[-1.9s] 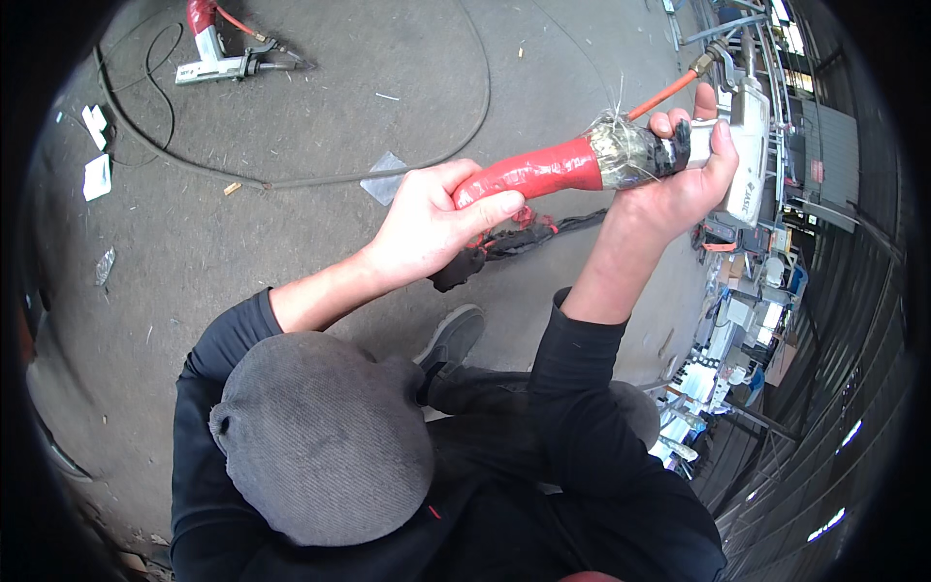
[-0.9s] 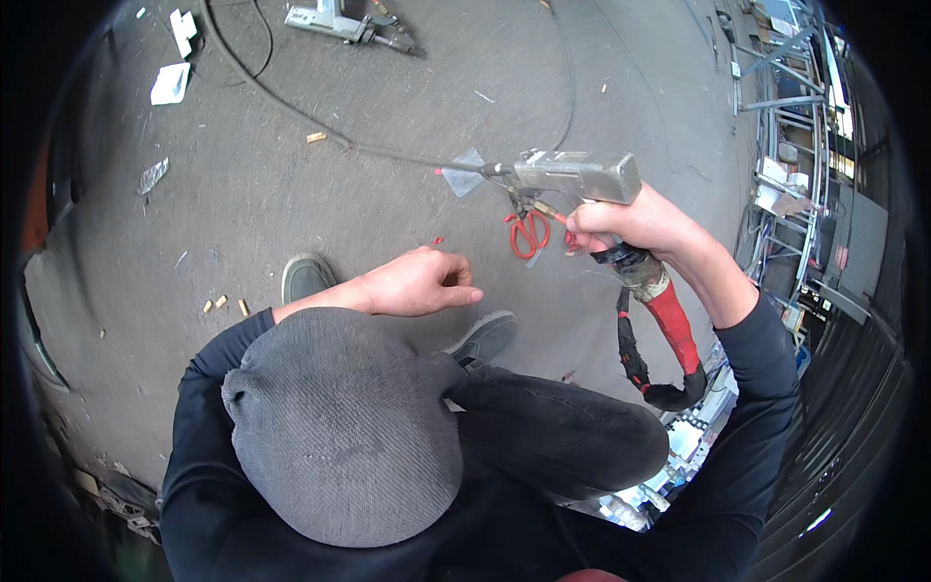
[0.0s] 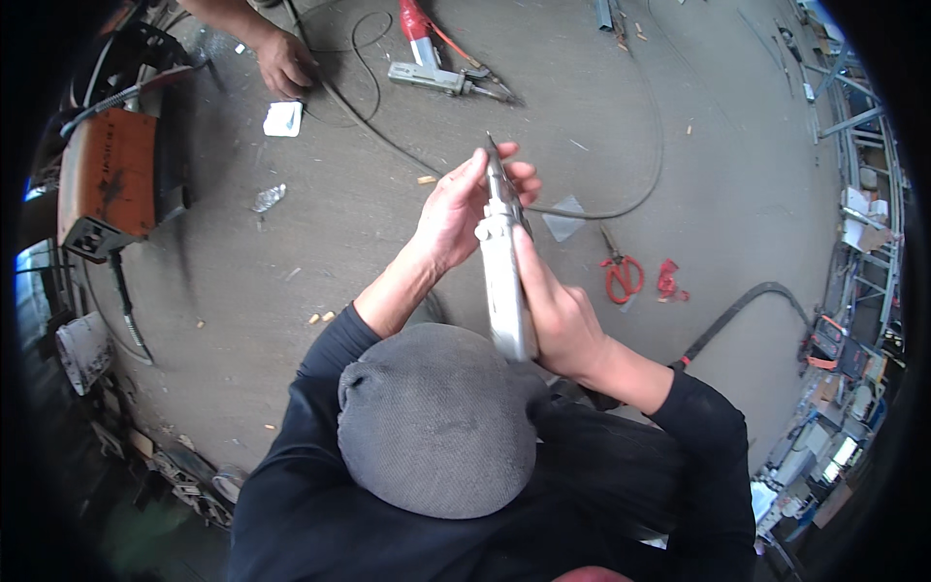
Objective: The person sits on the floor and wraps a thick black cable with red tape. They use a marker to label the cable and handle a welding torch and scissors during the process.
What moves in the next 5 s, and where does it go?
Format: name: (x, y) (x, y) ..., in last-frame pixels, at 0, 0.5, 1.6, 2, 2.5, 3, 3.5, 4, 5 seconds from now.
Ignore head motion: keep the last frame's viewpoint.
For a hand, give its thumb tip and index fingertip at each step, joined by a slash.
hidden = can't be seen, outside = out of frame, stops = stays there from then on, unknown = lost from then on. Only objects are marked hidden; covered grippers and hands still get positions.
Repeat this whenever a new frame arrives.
welding torch with red-taped handle: (505, 276) (443, 255) (372, 261) (309, 320) (304, 309) (402, 318) stops
thick black sleeved cable: (684, 364) (632, 386) (641, 268) (602, 312) (586, 309) (605, 320) (613, 317) (624, 321) (630, 317)
left hand: (475, 153)/(511, 158) (423, 196)/(427, 205) (290, 244)/(291, 246) (253, 296)/(248, 297) (252, 284)/(245, 282) (291, 269)/(271, 268) (629, 309)/(618, 305) (634, 311)/(625, 312) (641, 315)/(642, 304)
right hand: (517, 296)/(527, 229) (551, 326)/(538, 285) (652, 274)/(654, 258) (610, 320)/(610, 302) (661, 318)/(661, 321) (653, 324)/(650, 330) (652, 325)/(650, 322) (646, 323)/(643, 329) (649, 323)/(644, 331)

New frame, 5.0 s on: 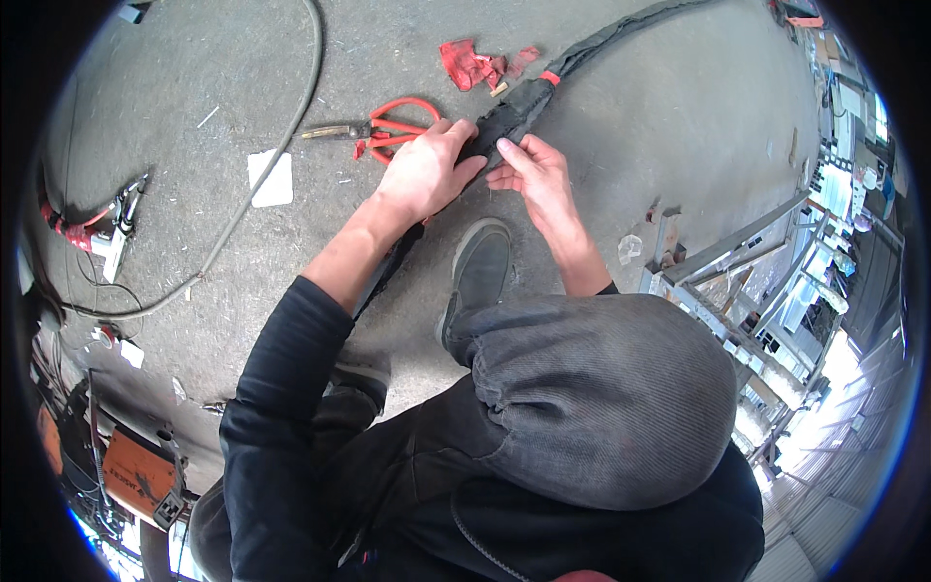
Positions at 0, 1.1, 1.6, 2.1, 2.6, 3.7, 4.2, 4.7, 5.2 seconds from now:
thick black sleeved cable: (484, 145) (481, 151) (440, 180) (437, 176) (444, 171) (462, 153) stops
roll of red tape: (106, 335) (106, 335) (106, 335) (106, 335) (106, 335) (106, 335) (106, 332) (223, 267) (502, 161)
left hand: (471, 150)/(464, 132) (477, 150)/(466, 150) (359, 291)/(345, 283) (359, 295)/(348, 287) (362, 276)/(361, 280) (307, 354)/(295, 344) (116, 327)/(106, 330) (212, 291)/(205, 236) (461, 169)/(466, 160)
right hand: (503, 140)/(506, 156) (510, 140)/(510, 155) (391, 281)/(410, 296) (369, 284)/(375, 290) (380, 275)/(380, 282) (433, 293)/(443, 289) (434, 260)/(427, 256) (352, 261)/(325, 207) (498, 183)/(502, 145)

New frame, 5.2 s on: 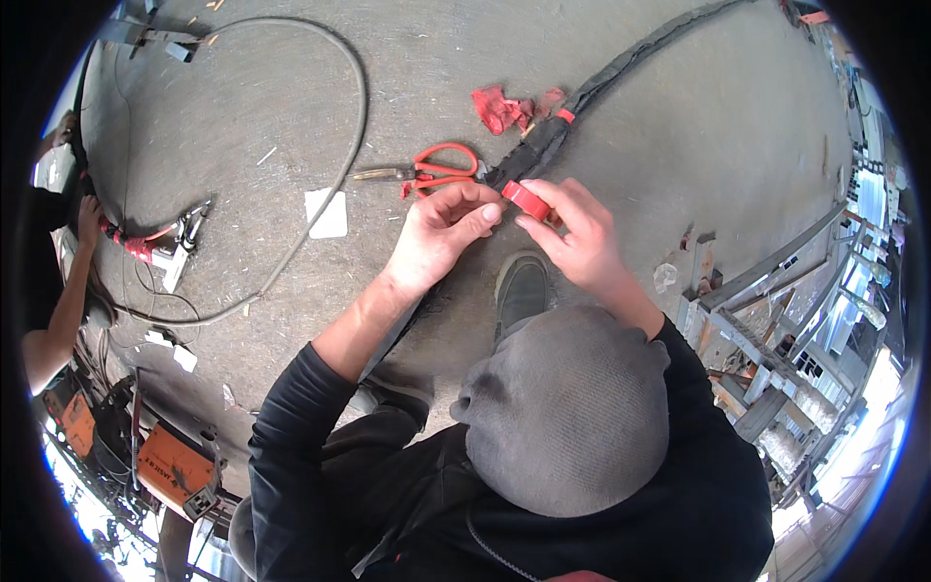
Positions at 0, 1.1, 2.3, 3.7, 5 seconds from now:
thick black sleeved cable: (499, 175) (499, 175) (510, 166) (506, 174) (521, 178)
roll of red tape: (525, 201) (566, 217) (525, 181) (520, 185) (539, 196)
left hand: (491, 209)/(496, 200) (542, 201)/(543, 207) (502, 166)/(494, 162) (506, 167)/(496, 157) (523, 193)/(519, 182)
right hand: (525, 220)/(525, 186) (579, 214)/(578, 198) (528, 183)/(537, 177) (524, 178)/(528, 180) (546, 200)/(544, 195)

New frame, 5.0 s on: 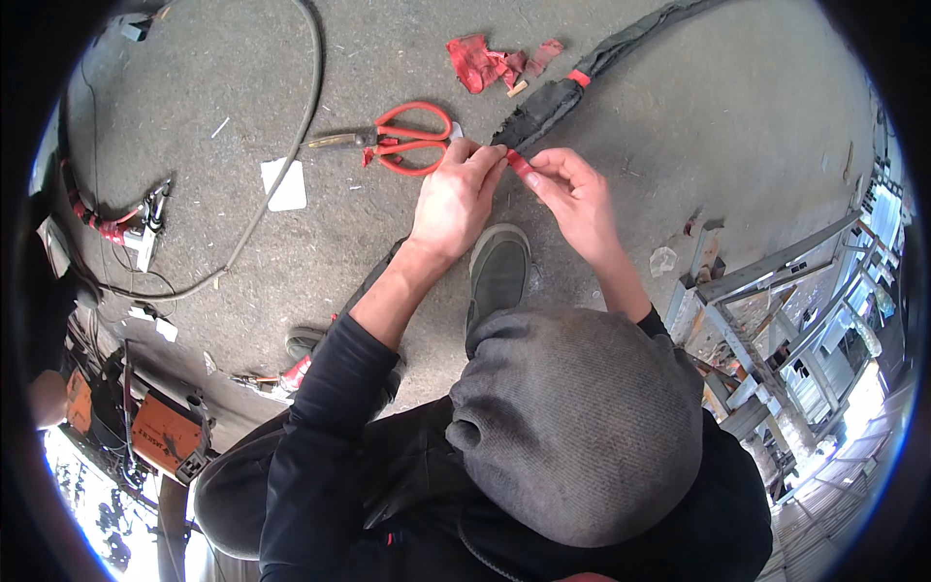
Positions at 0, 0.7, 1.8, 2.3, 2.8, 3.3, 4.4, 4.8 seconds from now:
thick black sleeved cable: (505, 144) (504, 152) (539, 173) (540, 168) (545, 174) (548, 184) (528, 153) (531, 151)
roll of red tape: (524, 169) (528, 176) (568, 195) (510, 160) (400, 89) (461, 103) (481, 127) (499, 123)
left hand: (503, 165)/(501, 150) (511, 162)/(489, 154) (547, 193)/(521, 193) (533, 195)/(526, 197) (546, 200)/(542, 203) (543, 211)/(517, 175) (494, 132)/(498, 148) (515, 140)/(521, 120)
right hand: (532, 174)/(531, 166) (533, 176)/(532, 170) (523, 182)/(525, 187) (478, 163)/(481, 159) (372, 94)/(378, 88) (438, 106)/(430, 52) (500, 139)/(482, 123) (515, 140)/(502, 124)

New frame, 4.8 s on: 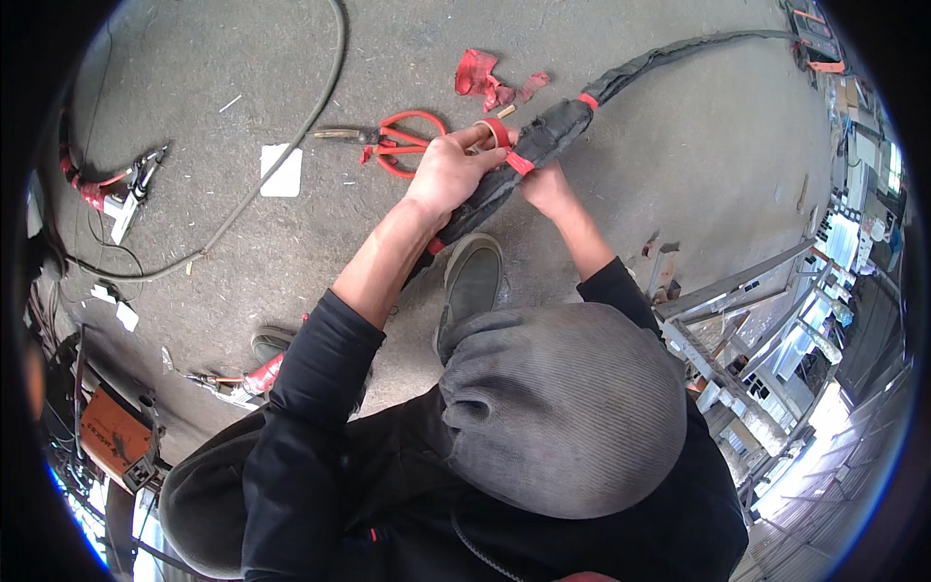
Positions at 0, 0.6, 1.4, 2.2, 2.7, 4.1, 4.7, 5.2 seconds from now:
thick black sleeved cable: (516, 163) (518, 165) (518, 175) (541, 172) (525, 153) (513, 151) stops
roll of red tape: (492, 135) (505, 122) (482, 126) (456, 128) (591, 261) (490, 106) (535, 192) (516, 166)
left hand: (504, 151)/(510, 136) (503, 155)/(500, 124) (517, 166)/(496, 156) (527, 184)/(497, 168) (509, 167)/(478, 154) (498, 153)/(481, 127) (521, 160)/(512, 170) (516, 165)/(491, 162)
right hand: (500, 155)/(490, 140) (507, 116)/(507, 84) (481, 129)/(480, 102) (432, 116)/(435, 83) (588, 255)/(595, 215) (491, 114)/(489, 84) (536, 182)/(527, 186) (524, 172)/(524, 180)

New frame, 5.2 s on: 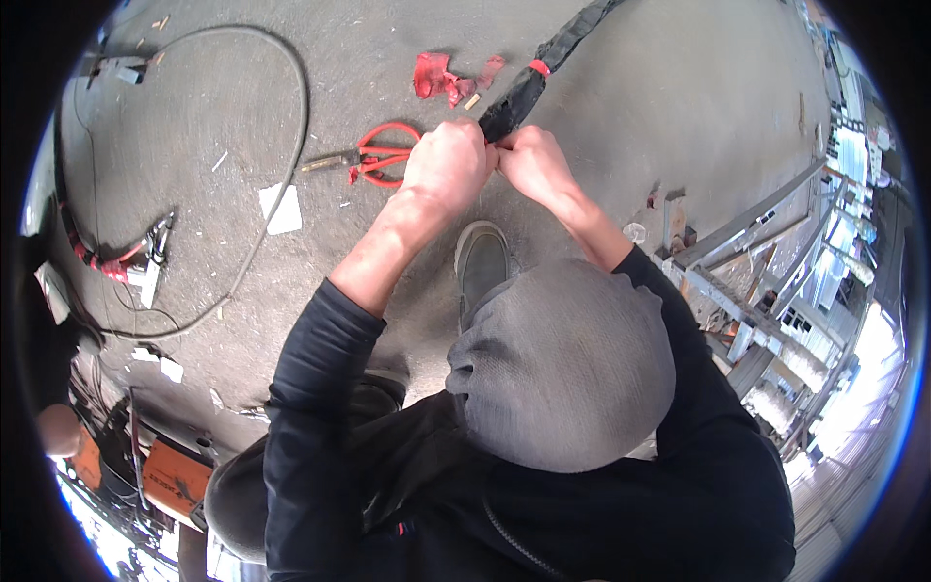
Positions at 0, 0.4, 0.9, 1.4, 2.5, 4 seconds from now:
thick black sleeved cable: (490, 131) (474, 80) (417, 70) (324, 183) (399, 130) (451, 145)
roll of red tape: (490, 151) (428, 68) (470, 97) (205, 294) (145, 363) (145, 363)
left hand: (488, 151)/(465, 154) (471, 91)/(442, 89) (447, 85)/(416, 39) (227, 300)/(213, 277) (356, 297)/(335, 274) (385, 313)/(373, 302)
right hand: (503, 155)/(506, 161) (578, 182)/(576, 184) (488, 71)/(466, 66) (290, 115)/(279, 80) (431, 64)/(430, 76) (463, 113)/(474, 131)

